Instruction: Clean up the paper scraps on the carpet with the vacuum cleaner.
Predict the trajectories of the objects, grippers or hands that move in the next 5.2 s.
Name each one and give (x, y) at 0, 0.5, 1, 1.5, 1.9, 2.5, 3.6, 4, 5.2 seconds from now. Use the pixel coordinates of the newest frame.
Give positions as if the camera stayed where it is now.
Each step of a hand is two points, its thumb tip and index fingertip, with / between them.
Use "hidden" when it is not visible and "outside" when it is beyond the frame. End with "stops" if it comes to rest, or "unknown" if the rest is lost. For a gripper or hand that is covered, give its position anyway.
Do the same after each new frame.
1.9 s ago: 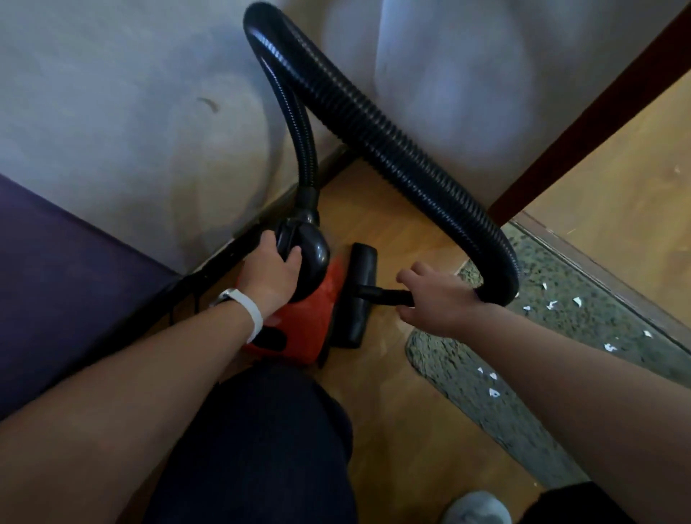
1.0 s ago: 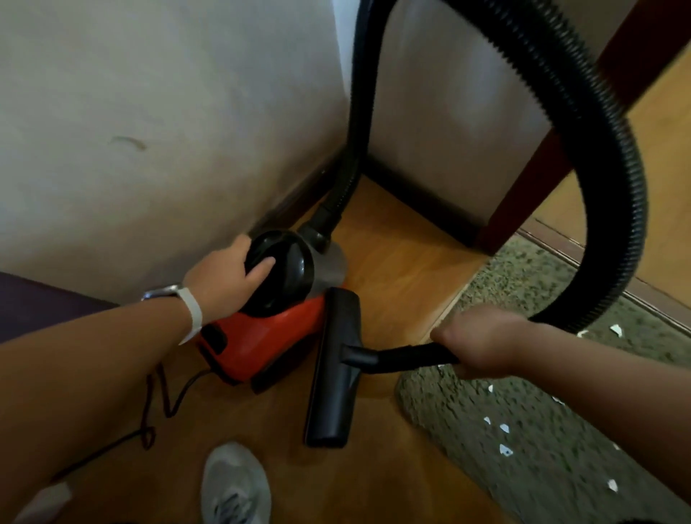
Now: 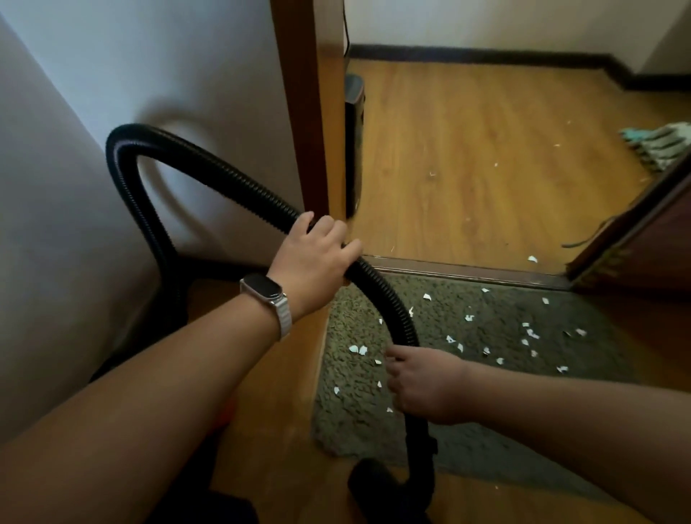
black vacuum hose with floor nozzle: (419, 486) (420, 396) (511, 391) (606, 294) (600, 290) (512, 252) (502, 233) (468, 261) (466, 250)
left hand: (351, 268)/(352, 245) (330, 273)/(306, 247) (388, 274)/(354, 256) (370, 316)/(351, 294) (412, 368)/(386, 360) (464, 355)/(429, 348) (535, 403)/(522, 351) (448, 228)/(411, 197) (424, 237)/(421, 250)
right hand: (422, 394)/(427, 394) (406, 360)/(403, 358) (424, 308)/(428, 278) (482, 334)/(455, 327) (488, 325)/(483, 313) (485, 305)/(475, 280) (547, 320)/(545, 304) (568, 345)/(556, 317) (514, 333)/(526, 328)

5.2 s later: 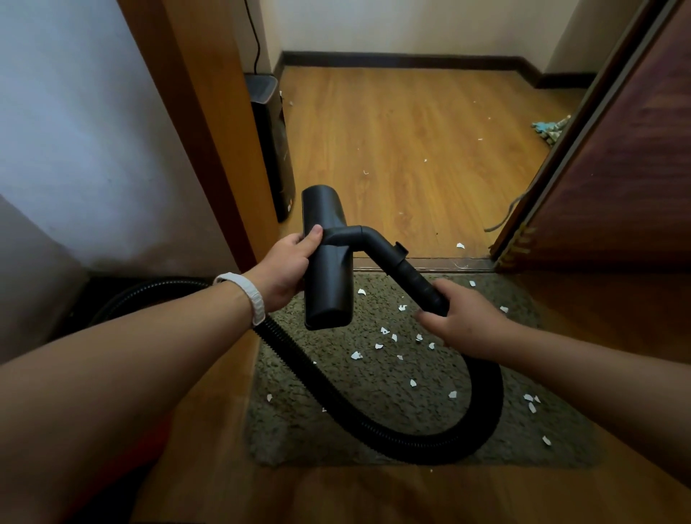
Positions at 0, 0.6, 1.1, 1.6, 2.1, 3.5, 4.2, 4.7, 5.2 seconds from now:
black vacuum hose with floor nozzle: (365, 238) (274, 248) (58, 335) (60, 323) (92, 322) (312, 204) (379, 238) (436, 256) (410, 230)
left hand: (323, 228)/(328, 242) (193, 320)/(188, 278) outside outside outside (302, 385)/(304, 335) (325, 381)/(317, 369) (326, 445)/(342, 425) (374, 430)/(396, 412)
right hand: (416, 314)/(425, 308) (355, 302)/(351, 285) (175, 360)/(179, 340) (171, 353)/(177, 333) (198, 357)/(202, 343) (375, 271)/(385, 264) (432, 290)/(437, 282) (458, 307)/(466, 303) (438, 288)/(444, 283)

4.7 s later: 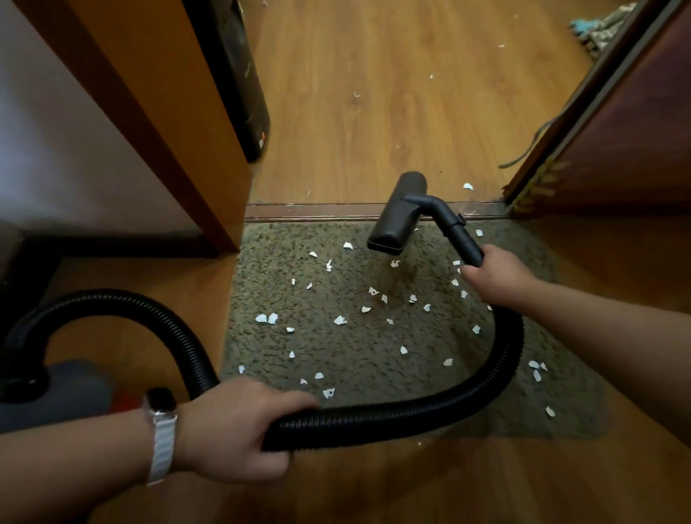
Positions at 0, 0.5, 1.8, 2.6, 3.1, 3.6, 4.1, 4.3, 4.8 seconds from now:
black vacuum hose with floor nozzle: (434, 205) (400, 170) (355, 254) (340, 293) (335, 298) (336, 300) (311, 303) (294, 313) (336, 298)
left hand: (284, 453)/(308, 421) (351, 417)/(378, 395) (264, 389)/(251, 365) (256, 383)/(241, 351) (266, 384)/(283, 333) (266, 390)/(288, 332) (252, 400)/(271, 343) (245, 415)/(235, 372) (261, 390)/(245, 352)
right hand: (459, 268)/(471, 261) (436, 247)/(444, 240) (419, 302)/(430, 291) (404, 327)/(410, 319) (393, 335)/(401, 326) (394, 340)/(403, 332) (385, 333)/(388, 324) (368, 334)/(373, 328) (398, 328)/(403, 324)

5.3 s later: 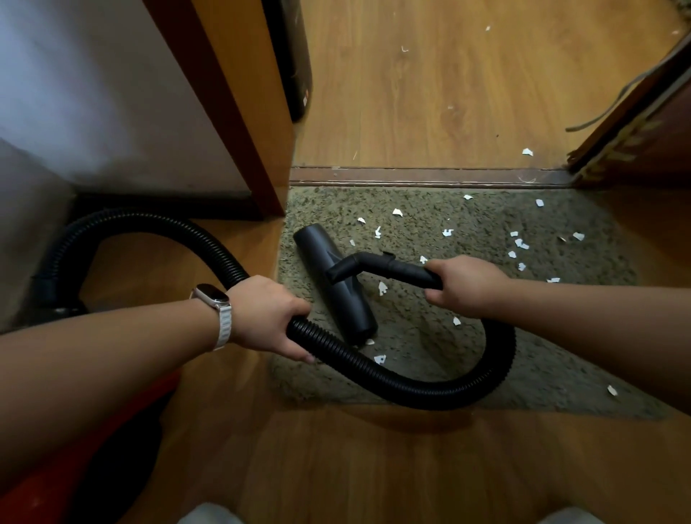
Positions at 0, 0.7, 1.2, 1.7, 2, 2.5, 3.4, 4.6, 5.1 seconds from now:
black vacuum hose with floor nozzle: (362, 261) (397, 250) (351, 278) (345, 285) (308, 307) (362, 290) (412, 246) (411, 208) (422, 214)
left hand: (317, 362)/(294, 322) (323, 339)/(293, 305) (306, 361)/(281, 326) (290, 389)/(275, 347) (271, 405)/(258, 361) (299, 376)/(280, 335) (348, 327)/(313, 299) (345, 312)/(314, 287) (369, 291)/(332, 267)
right hand: (425, 289)/(428, 281) (455, 285)/(463, 281) (414, 301)/(420, 292) (411, 310)/(417, 303) (374, 322)/(377, 310) (427, 314)/(434, 308) (471, 278)/(480, 275) (460, 246)/(466, 246) (471, 248)/(477, 247)

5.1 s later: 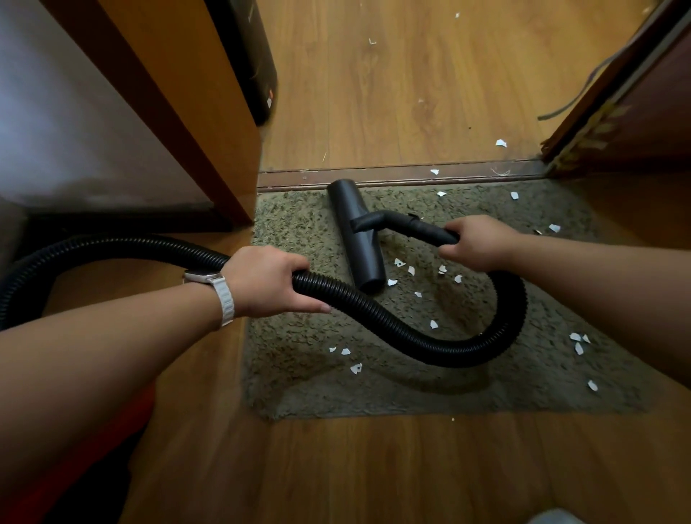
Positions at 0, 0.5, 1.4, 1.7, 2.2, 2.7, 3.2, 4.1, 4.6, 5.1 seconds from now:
black vacuum hose with floor nozzle: (385, 219) (474, 167) (411, 195) (418, 205) (374, 241) (387, 269) (376, 300) (378, 304) (340, 335) (375, 324)
left hand: (330, 306)/(295, 281) (373, 263)/(333, 248) (365, 285)/(329, 264) (362, 310)/(329, 285) (324, 359)/(291, 328) (329, 396)/(301, 360) (325, 408)/(304, 365) (321, 413)/(303, 372) (306, 427)/(294, 383) (319, 413)/(301, 374)
right hand: (441, 250)/(447, 248) (502, 211)/(509, 214) (457, 230)/(465, 231) (470, 237)/(476, 238) (436, 263)/(440, 262) (458, 290)/(467, 289) (451, 319)/(459, 314) (451, 317)/(454, 312) (419, 340)/(425, 333) (455, 333)/(459, 328)

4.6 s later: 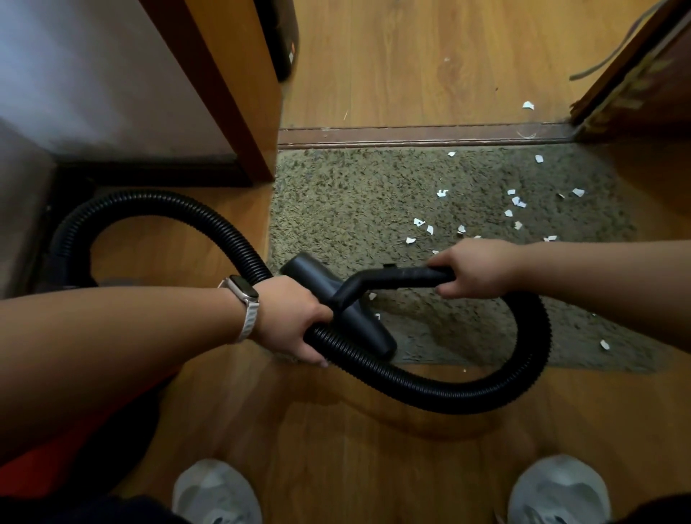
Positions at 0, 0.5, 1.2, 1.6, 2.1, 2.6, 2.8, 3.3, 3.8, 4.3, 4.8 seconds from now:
black vacuum hose with floor nozzle: (362, 281) (396, 271) (411, 254) (396, 274) (443, 248) (459, 223) (457, 219) (468, 218) (505, 226) (481, 214) (502, 209)
left hand: (328, 361)/(316, 324) (340, 350)/(323, 316) (349, 348)/(329, 311) (348, 354)/(328, 318) (378, 336)/(351, 300) (422, 290)/(384, 261) (432, 326)/(387, 298) (423, 269)/(387, 249) (467, 280)/(430, 255) (449, 286)/(418, 256) (426, 290)/(394, 262)
right hand: (438, 289)/(444, 282) (474, 284)/(478, 279) (489, 273)/(495, 271) (467, 287)/(473, 283) (507, 268)/(511, 265) (520, 253)/(525, 249) (516, 248)/(520, 241) (527, 260)/(539, 255) (557, 272)/(569, 268) (531, 258)/(543, 257) (552, 256)/(561, 257)

